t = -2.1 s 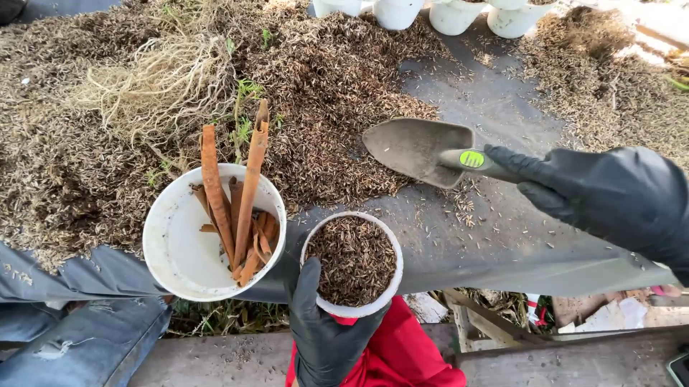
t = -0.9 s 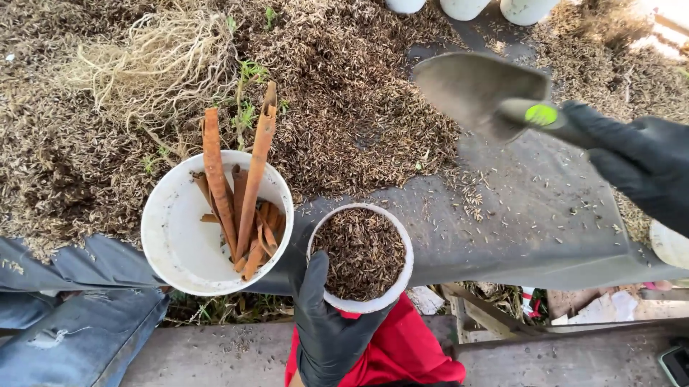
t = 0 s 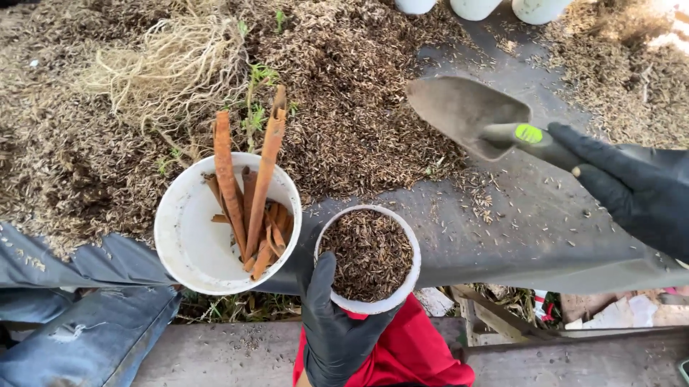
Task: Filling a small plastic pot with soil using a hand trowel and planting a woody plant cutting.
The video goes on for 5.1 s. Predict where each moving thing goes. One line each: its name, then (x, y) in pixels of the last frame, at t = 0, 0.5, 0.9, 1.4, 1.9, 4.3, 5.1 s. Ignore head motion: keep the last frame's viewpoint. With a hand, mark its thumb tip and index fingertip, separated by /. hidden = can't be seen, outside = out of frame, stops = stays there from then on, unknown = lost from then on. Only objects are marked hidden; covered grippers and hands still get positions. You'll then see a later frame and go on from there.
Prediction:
hand trowel with grey and green handle: (497, 131) (487, 137) (471, 127) (476, 120) (472, 112) hidden (595, 126)
small white plastic pot of soil: (367, 259) (364, 260) (361, 261) (359, 261) (364, 263) (470, 139) (478, 144)
left hand: (396, 298)/(327, 260) (395, 295)/(325, 261) (393, 299)/(322, 263) (394, 298)/(312, 261) (401, 292)/(305, 257) (487, 181)/(425, 115) (505, 184)/(446, 117)
right hand: (593, 174)/(552, 145) (560, 185)/(538, 135) (541, 168)/(520, 119) (543, 164)/(529, 113) (516, 159)/(508, 116) unknown

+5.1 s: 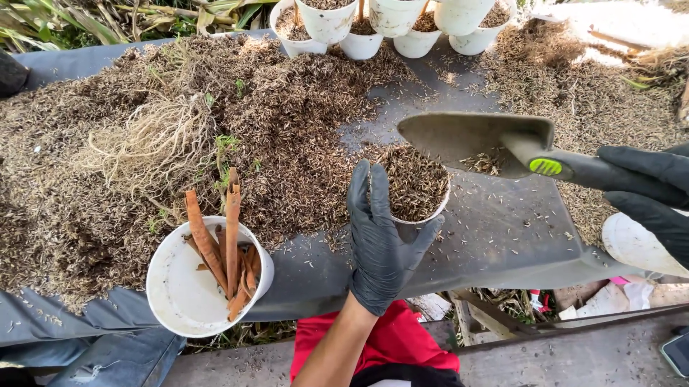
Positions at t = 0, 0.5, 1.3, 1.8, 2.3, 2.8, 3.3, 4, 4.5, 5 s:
hand trowel with grey and green handle: (519, 153) (519, 162) (514, 151) (503, 147) (498, 151) (521, 136) (498, 149) (508, 143) (509, 144) (497, 164)
small white plastic pot of soil: (410, 187) (412, 187) (412, 182) (418, 166) (426, 174) (424, 160) (420, 163) (424, 172) stops
left hand: (439, 216)/(377, 172) (434, 219)/(402, 189) (438, 211)/(359, 159) (440, 201)/(368, 137) (447, 214)/(384, 131) (427, 201)/(387, 135) (425, 201)/(385, 134) (446, 208)/(388, 135) (384, 282)/(351, 242) (253, 231)/(213, 215)
right hand: (614, 199)/(609, 150) (609, 210)/(602, 169) (585, 207)/(592, 173) (560, 208)/(569, 179) (556, 207)/(563, 180) (561, 200)/(570, 175) (552, 202)/(558, 175) (548, 191)/(560, 174) (547, 198)/(555, 178) (541, 214)/(555, 193)

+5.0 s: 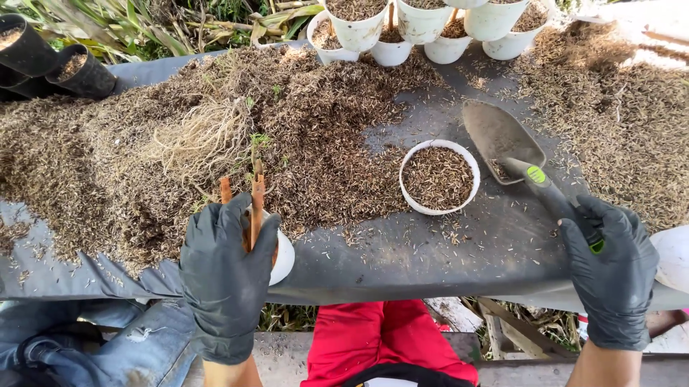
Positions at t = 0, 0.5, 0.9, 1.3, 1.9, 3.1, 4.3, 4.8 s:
long orange-brown woody cutting: (257, 213) (220, 216) (133, 243) (301, 210) (409, 203) (432, 220) (528, 235) (519, 214)
left hand: (277, 215)/(244, 199) (214, 205)/(206, 203) (152, 238)/(130, 228) (281, 221)/(258, 214) (373, 201)/(366, 191) (394, 222)/(379, 199) (436, 256)/(429, 244) (431, 140)/(424, 139)
right hand: (570, 221)/(585, 199) (566, 223)/(587, 198) (586, 219)/(614, 202) (553, 230)/(560, 215) (477, 231)/(495, 212) (506, 237)/(518, 226) (516, 244)/(523, 218) (523, 214)/(519, 209)

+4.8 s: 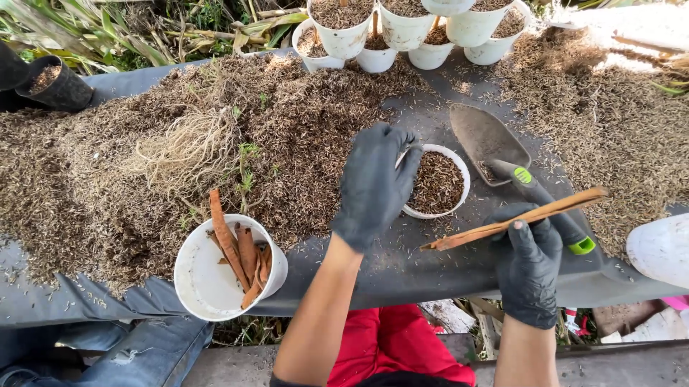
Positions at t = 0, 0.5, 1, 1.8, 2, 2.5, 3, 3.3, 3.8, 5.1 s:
long orange-brown woody cutting: (514, 221) (509, 225) (508, 226) (509, 221) (508, 219) (507, 217) (541, 229) (561, 178) (516, 161) (475, 147)
left hand: (425, 151)/(417, 150) (429, 137)/(432, 138) (365, 153)/(364, 129) (452, 219)/(446, 178) (449, 221)/(446, 182) (448, 216)/(439, 192) (432, 227)/(412, 182) (429, 226)/(411, 181) (430, 225)/(410, 181) (415, 214)/(411, 186)
right hand: (517, 222)/(512, 216) (507, 224)/(505, 223) (508, 226)/(506, 225) (501, 222)/(500, 219) (498, 219)/(497, 215) (498, 216)/(496, 213) (537, 221)/(535, 219) (529, 178)/(522, 172) (486, 161)/(483, 158) (451, 160)/(453, 155)

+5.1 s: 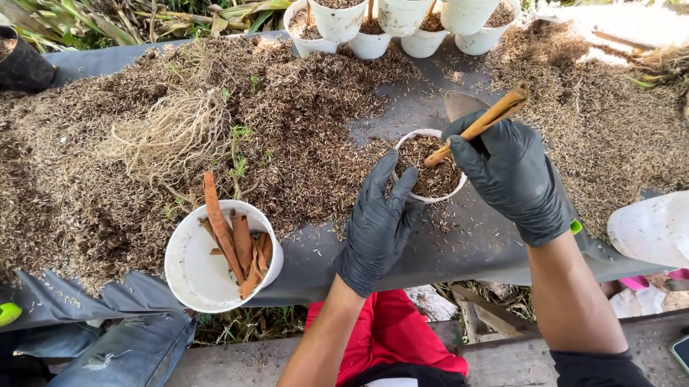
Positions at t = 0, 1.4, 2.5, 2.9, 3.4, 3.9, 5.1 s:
hand trowel with grey and green handle: (465, 105) (465, 105) (465, 105) (465, 105) (465, 105) (465, 105) (513, 156)
long orange-brown woody cutting: (476, 128) (467, 135) (456, 125) (455, 128) (457, 134) (456, 126) (459, 125)
left hand: (412, 198)/(412, 168) (413, 200)/(413, 170) (418, 201)/(416, 169) (418, 200)/(418, 168) (418, 199)/(419, 169) (421, 201)/(420, 167) (445, 198)/(415, 131)
right hand: (452, 141)/(453, 136) (442, 146)/(443, 138) (436, 148)/(439, 137) (440, 147)/(440, 141) (440, 145)/(438, 145) (441, 148)/(443, 139) (516, 195)/(529, 158)

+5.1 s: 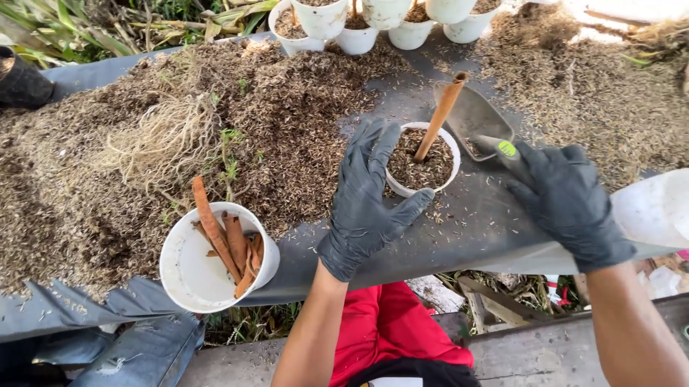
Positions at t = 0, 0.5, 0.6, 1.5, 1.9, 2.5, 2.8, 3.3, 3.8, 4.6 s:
hand trowel with grey and green handle: (493, 143) (537, 122) (516, 135) (548, 111) (544, 95) (560, 98) (590, 74) (512, 74) (474, 54) (484, 63)
left hand: (430, 190)/(394, 125) (435, 197)/(408, 136) (435, 200)/(407, 137) (423, 194)/(410, 150) (419, 199)/(409, 158) (425, 199)/(418, 161) (428, 195)/(390, 142) (421, 193)/(392, 146) (418, 193)/(394, 151) (418, 193)/(389, 151)
right hand: (507, 183)/(519, 145) (562, 153)/(562, 124) (554, 150)/(559, 122) (556, 159)/(575, 129) (528, 145)/(556, 116) (536, 148)/(563, 122) (567, 116)/(582, 81) (469, 107)/(487, 71) (448, 86)/(455, 41) (463, 92)/(470, 45)

